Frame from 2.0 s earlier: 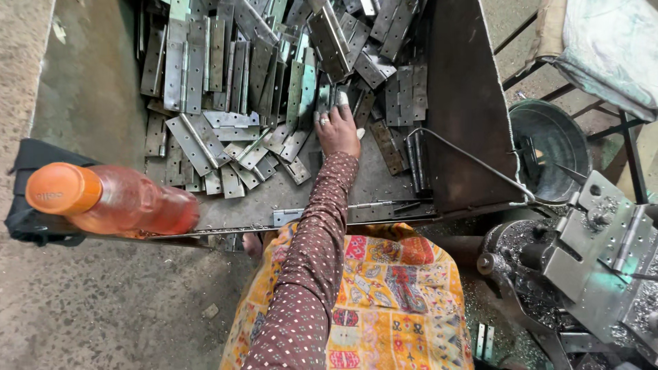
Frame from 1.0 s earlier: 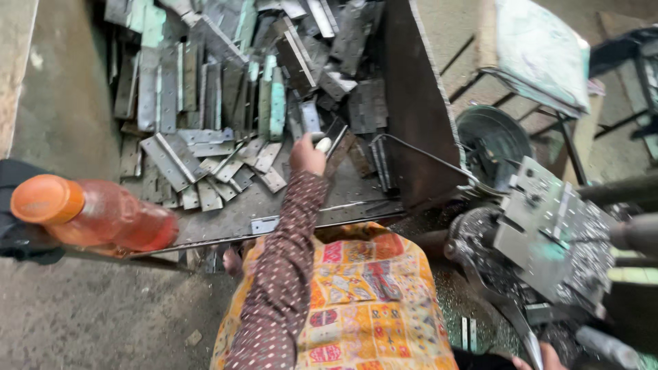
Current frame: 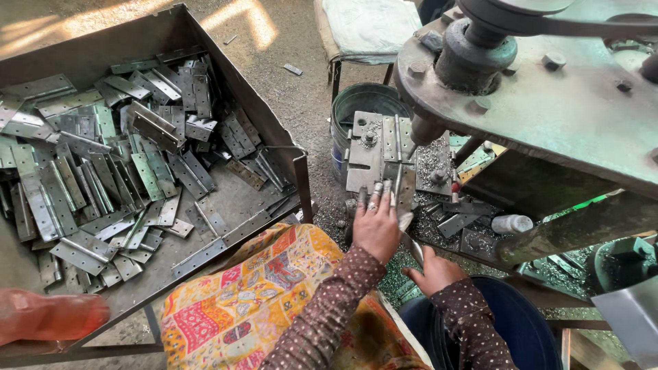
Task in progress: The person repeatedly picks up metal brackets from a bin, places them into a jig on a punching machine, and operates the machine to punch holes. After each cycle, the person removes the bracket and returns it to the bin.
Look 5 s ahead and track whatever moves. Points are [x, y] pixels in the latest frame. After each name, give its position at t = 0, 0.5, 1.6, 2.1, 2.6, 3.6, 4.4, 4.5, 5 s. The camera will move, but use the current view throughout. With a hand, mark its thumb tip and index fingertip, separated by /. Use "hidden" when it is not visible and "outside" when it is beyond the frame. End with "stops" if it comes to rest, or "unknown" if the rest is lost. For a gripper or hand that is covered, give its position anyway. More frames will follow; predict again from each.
steel hinge with holes: [399, 187] [399, 172] [399, 163] [402, 150] [400, 139] [400, 179] stops
metal machine lever handle: [413, 249] [410, 267] [417, 255] [407, 268] [406, 271] [420, 261] [419, 262] [417, 261] [407, 271]
left hand: [398, 214]/[387, 196] [394, 201]/[389, 192] [396, 188]/[395, 180] [396, 184]/[394, 181] [393, 171]/[394, 165] [412, 189]/[406, 184] [395, 201]/[391, 186] stops
right hand: [406, 269]/[427, 254] [404, 282]/[423, 272] [407, 277]/[430, 271] [402, 289]/[421, 274] [403, 287]/[421, 274] [430, 252]/[446, 240] [430, 254]/[442, 243] [426, 257]/[438, 247] [402, 286]/[420, 271]

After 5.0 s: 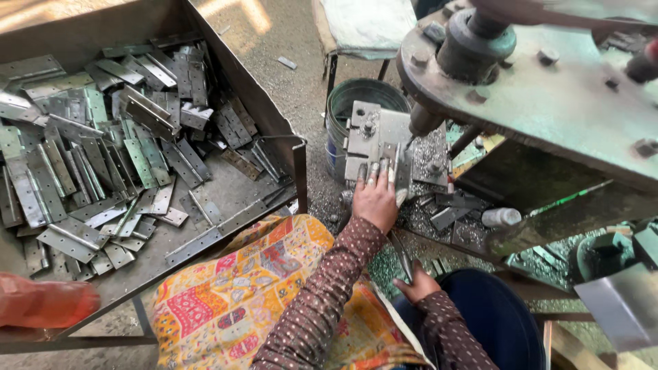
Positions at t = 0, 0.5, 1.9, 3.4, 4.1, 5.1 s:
steel hinge with holes: [396, 164] [396, 150] [395, 123] [404, 120] stops
steel hinge with holes: [188, 162] [188, 162] [188, 162] [195, 147] [377, 165] [399, 161]
metal machine lever handle: [403, 259] [403, 261] [407, 258] [432, 225] [418, 240] [421, 239]
left hand: [392, 187]/[389, 171] [391, 175]/[387, 166] [395, 159]/[391, 155] [210, 162]/[192, 156] [365, 176]/[357, 155] [395, 190]/[390, 177]
right hand: [397, 274]/[415, 260] [397, 275]/[412, 266] [400, 274]/[415, 266] [440, 234]/[445, 229] [415, 244]/[424, 234] [418, 244]/[427, 233]

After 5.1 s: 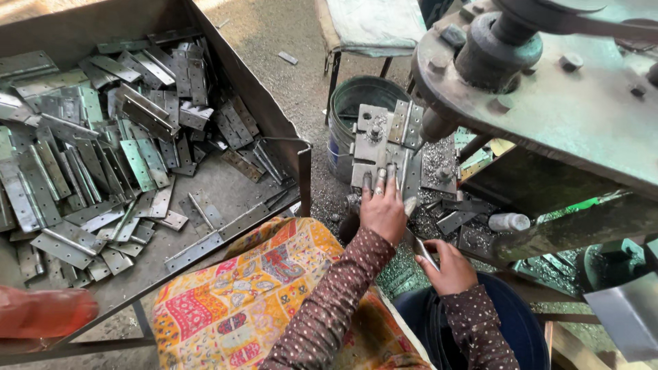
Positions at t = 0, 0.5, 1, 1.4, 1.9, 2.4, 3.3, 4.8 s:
steel hinge with holes: [402, 173] [401, 170] [400, 158] [406, 153] [401, 149] [405, 131] [405, 138] [393, 165]
metal machine lever handle: [423, 252] [409, 267] [410, 272] [423, 252] [405, 268] [413, 262] [417, 247] [414, 247]
left hand: [397, 201]/[391, 187] [402, 196]/[394, 187] [396, 184]/[392, 177] [400, 191]/[396, 187] [395, 183]/[394, 177] [396, 166]/[394, 163] [397, 173]/[392, 172] [385, 183]/[371, 169]
right hand: [420, 257]/[428, 245] [402, 282]/[418, 271] [402, 284]/[417, 279] [408, 277]/[433, 265] [400, 284]/[418, 278] [409, 279]/[424, 276] [424, 256]/[433, 251] [412, 270]/[427, 258]

